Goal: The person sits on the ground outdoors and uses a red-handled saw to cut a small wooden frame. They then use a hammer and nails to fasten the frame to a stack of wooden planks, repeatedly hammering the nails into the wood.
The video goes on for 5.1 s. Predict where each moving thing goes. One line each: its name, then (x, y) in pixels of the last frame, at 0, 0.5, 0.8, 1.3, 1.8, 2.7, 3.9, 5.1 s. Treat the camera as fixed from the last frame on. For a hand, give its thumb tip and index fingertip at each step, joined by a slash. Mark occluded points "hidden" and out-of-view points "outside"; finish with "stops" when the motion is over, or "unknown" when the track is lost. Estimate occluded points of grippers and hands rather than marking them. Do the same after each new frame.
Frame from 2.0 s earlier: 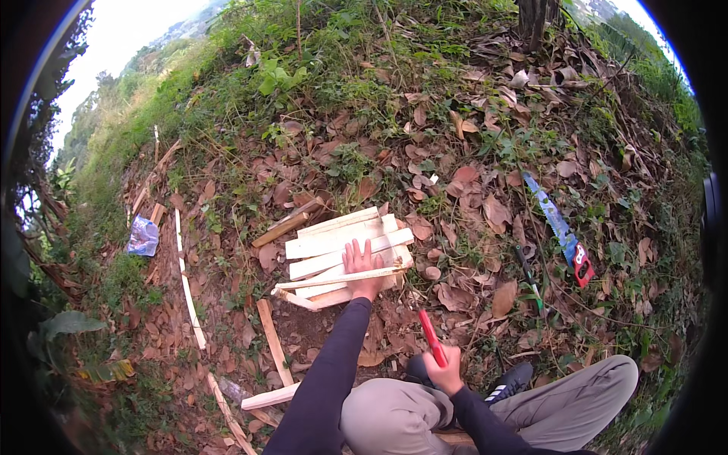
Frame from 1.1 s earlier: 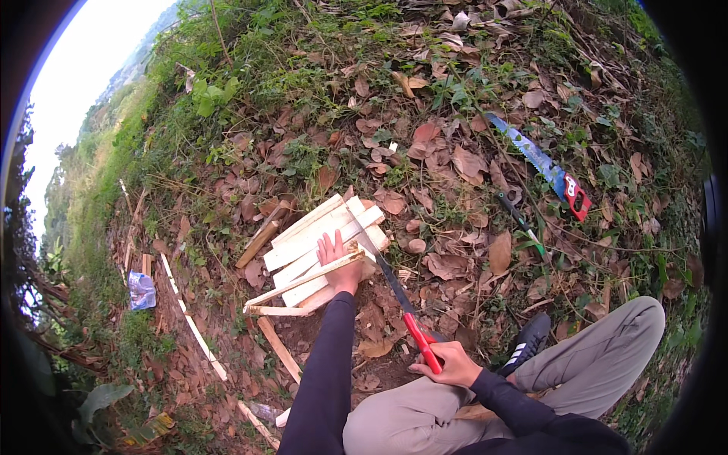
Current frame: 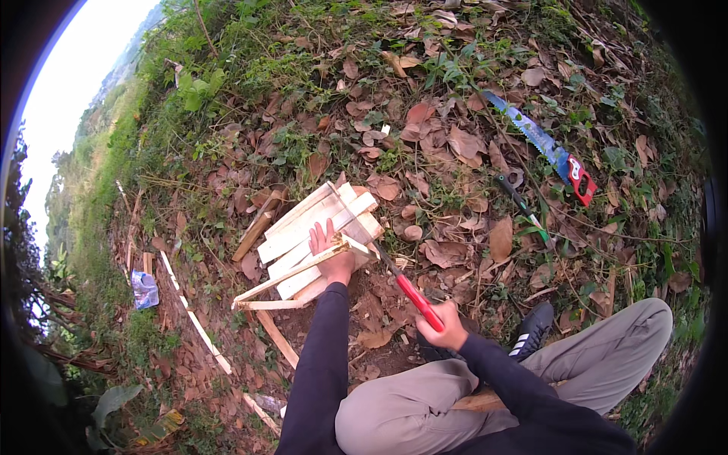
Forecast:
red-handled saw with dark blade: (399, 278) (401, 289) (400, 289) (384, 264) (394, 284) (389, 258) (405, 273) (391, 248)
left hand: (343, 235)/(328, 220) (348, 236)/(332, 220) (346, 235)/(329, 220) (346, 235)/(330, 216) (343, 225)/(336, 218) stops
right hand: (421, 322)/(428, 326) (421, 335)/(431, 341) (416, 328)/(425, 332) (403, 307)/(414, 313) (410, 325)/(424, 332) (405, 301)/(417, 308) (419, 310)/(432, 316) (412, 299)/(423, 308)

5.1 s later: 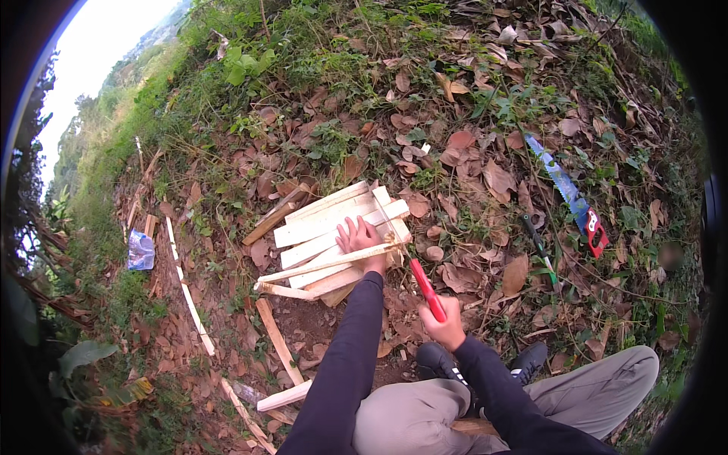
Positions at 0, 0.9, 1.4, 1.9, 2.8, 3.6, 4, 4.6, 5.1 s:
red-handled saw with dark blade: (413, 264) (413, 270) (402, 253) (424, 301) (413, 248) (421, 252) (421, 270) (452, 301) (455, 286)
left hand: (362, 227)/(355, 219) (362, 223)/(355, 215) (363, 224)/(356, 215) (366, 224)/(359, 214) (370, 226)/(363, 219) (387, 229)/(377, 219) (384, 238)/(370, 220) (387, 237)/(373, 218) (293, 296)/(299, 300)
right hand: (424, 317)/(433, 326) (425, 323)/(435, 331) (408, 302)/(417, 310) (426, 339)/(432, 347) (423, 297)/(433, 306) (430, 300)/(439, 310) (431, 314)/(441, 324) (458, 343)/(470, 351) (473, 330)/(481, 341)

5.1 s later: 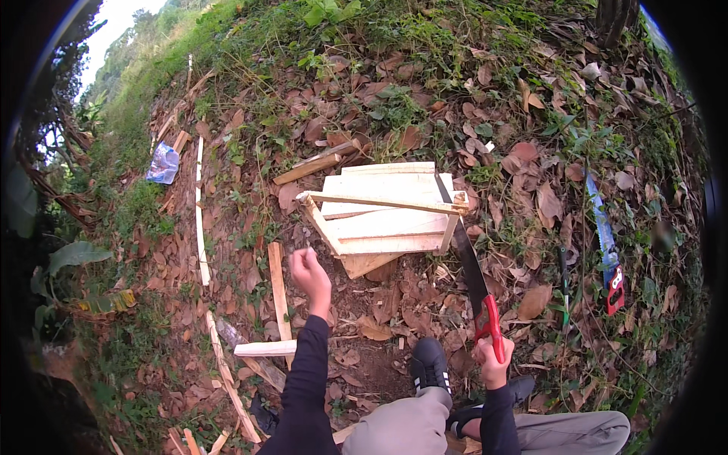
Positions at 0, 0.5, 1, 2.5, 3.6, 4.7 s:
red-handled saw with dark blade: (480, 291) (482, 290) (481, 292) (479, 289) (479, 171) (459, 199)
wooden plank panel with thin frame: (384, 209) (386, 208) (387, 211) (385, 216) (382, 221) (381, 224)
left hand: (314, 248)/(318, 254) (327, 198)/(323, 201) (320, 196)/(319, 207) (380, 219)/(362, 202) (332, 234)/(315, 234) (407, 246)/(396, 229)
right hand: (482, 341)/(486, 354) (483, 340)/(486, 353) (480, 340)/(486, 354) (481, 347)/(486, 359) (443, 217)/(457, 222) (435, 259)/(446, 249)

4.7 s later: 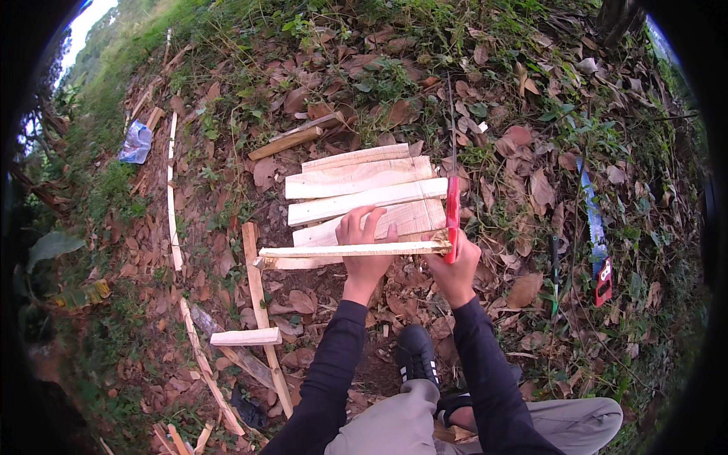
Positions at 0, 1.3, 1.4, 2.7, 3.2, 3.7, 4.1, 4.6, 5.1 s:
red-handled saw with dark blade: (453, 180) (558, 238) (559, 241) (438, 251) (438, 247) (434, 242) (432, 241) (441, 243) (440, 246)
left hand: (393, 229)/(381, 211) (391, 217)/(381, 190) (392, 216)/(382, 189) (382, 199)/(373, 181) (380, 190)/(372, 169) (381, 185)/(373, 165) (379, 187)/(371, 168) (381, 186)/(373, 167) (385, 190)/(376, 167)
right hand: (425, 244)/(437, 234) (549, 318)/(544, 318) (551, 322)/(546, 323) (443, 310)/(451, 313) (436, 314)/(452, 313) (430, 311)/(445, 315) (425, 316)/(430, 313) (434, 310)/(448, 313) (441, 298)/(450, 313)

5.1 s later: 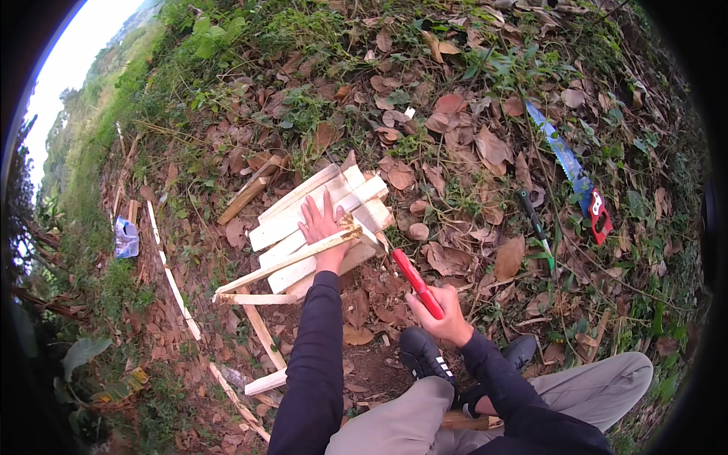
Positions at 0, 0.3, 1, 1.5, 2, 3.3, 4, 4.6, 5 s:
red-handled saw with dark blade: (396, 251) (390, 232) (406, 243) (422, 275) (418, 289) (399, 263) (407, 266) (412, 278) (409, 283)
right hand: (412, 301)/(427, 312) (408, 285)/(422, 295) (417, 299)/(426, 309) (429, 325)/(438, 333) (426, 331)/(439, 340) (411, 318)/(421, 327) (419, 321)/(433, 330) (419, 325)/(433, 333) (416, 330)/(430, 340)

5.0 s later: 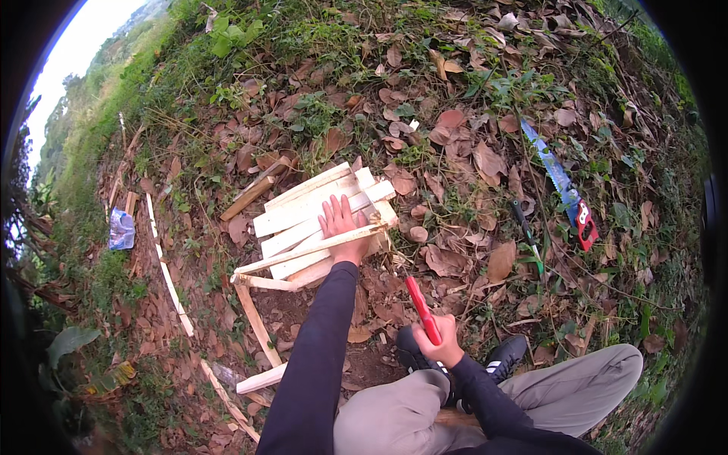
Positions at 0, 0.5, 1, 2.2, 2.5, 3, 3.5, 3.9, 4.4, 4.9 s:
red-handled saw with dark blade: (408, 280) (390, 242) (414, 290) (403, 250) (404, 241) (414, 261) (410, 262) (421, 302) (407, 250) (426, 297)
right hand: (415, 324)/(428, 333) (406, 295)/(417, 305) (413, 330)/(424, 340) (413, 307)/(422, 318) (415, 301)/(425, 313) (424, 309)/(433, 319) (419, 318)/(430, 330) (419, 340)/(425, 345) (416, 308)/(427, 320) (420, 320)/(427, 329)

